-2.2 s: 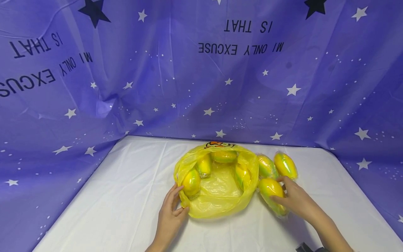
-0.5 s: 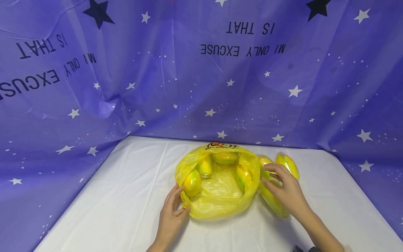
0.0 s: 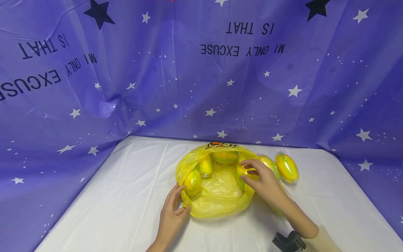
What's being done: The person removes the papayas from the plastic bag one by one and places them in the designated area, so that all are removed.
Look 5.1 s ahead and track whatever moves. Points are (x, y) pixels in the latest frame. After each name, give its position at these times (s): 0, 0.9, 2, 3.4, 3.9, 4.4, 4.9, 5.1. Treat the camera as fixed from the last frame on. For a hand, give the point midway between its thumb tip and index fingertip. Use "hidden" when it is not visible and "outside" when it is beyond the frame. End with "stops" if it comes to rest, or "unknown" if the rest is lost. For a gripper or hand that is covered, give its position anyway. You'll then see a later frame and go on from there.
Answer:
yellow papaya in clear wrap: (193, 183) (193, 183) (192, 182) (195, 184) (199, 186) (208, 187) (217, 181) (220, 179)
right hand: (240, 171) (203, 172) (192, 174) (195, 180) (201, 183) (210, 184) (220, 179) (224, 178)

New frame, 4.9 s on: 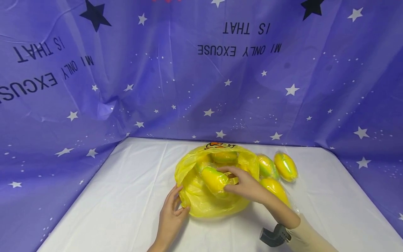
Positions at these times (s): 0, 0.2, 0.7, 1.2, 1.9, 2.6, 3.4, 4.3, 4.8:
yellow papaya in clear wrap: (216, 181) (219, 179) (228, 176) (240, 173) (261, 173) (279, 175) (291, 179) (294, 186) (294, 187)
right hand: (219, 180) (223, 178) (233, 174) (246, 172) (270, 172) (288, 173) (298, 177) (301, 185) (302, 187)

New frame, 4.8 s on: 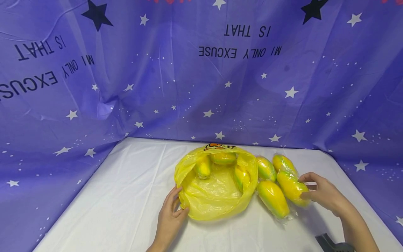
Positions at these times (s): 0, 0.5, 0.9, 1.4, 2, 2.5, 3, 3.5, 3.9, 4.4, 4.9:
right hand: (300, 189) (300, 191) (301, 192) (301, 194) (299, 192) (298, 182) (271, 168) (243, 166) (223, 168) (207, 167) (200, 165)

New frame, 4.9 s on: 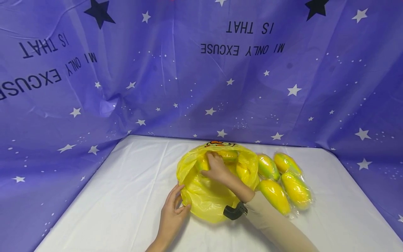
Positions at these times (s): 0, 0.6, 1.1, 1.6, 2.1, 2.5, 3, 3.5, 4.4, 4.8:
yellow papaya in clear wrap: (203, 165) (202, 163) (203, 164) (203, 169) (203, 174) (207, 175) (216, 175) (225, 174) (243, 167) (256, 164)
right hand: (202, 163) (200, 162) (200, 163) (201, 164) (204, 171) (207, 171) (216, 171) (226, 169) (248, 161) (261, 159)

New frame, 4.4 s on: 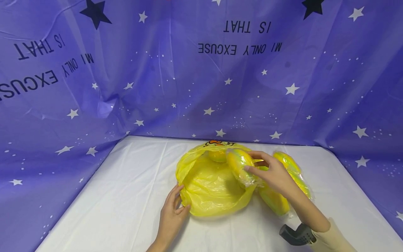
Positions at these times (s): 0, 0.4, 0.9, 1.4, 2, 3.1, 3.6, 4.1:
yellow papaya in clear wrap: (242, 167) (255, 163) (273, 163) (289, 162) (309, 160) (310, 167) (308, 170) (309, 171)
right hand: (247, 160) (260, 158) (277, 157) (296, 156) (315, 156) (319, 163) stops

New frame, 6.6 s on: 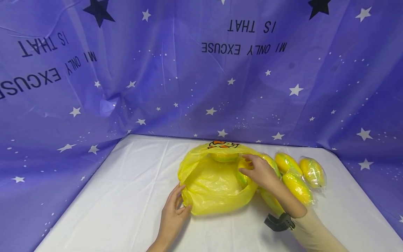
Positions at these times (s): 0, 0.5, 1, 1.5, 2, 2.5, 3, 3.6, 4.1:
yellow papaya in clear wrap: (244, 173) (245, 170) (243, 169) (239, 172) (235, 174) (229, 173) (227, 173) (236, 167) (246, 170)
right hand: (240, 162) (243, 164) (242, 168) (238, 169) (234, 169) (228, 168) (229, 166) (237, 161) (248, 162)

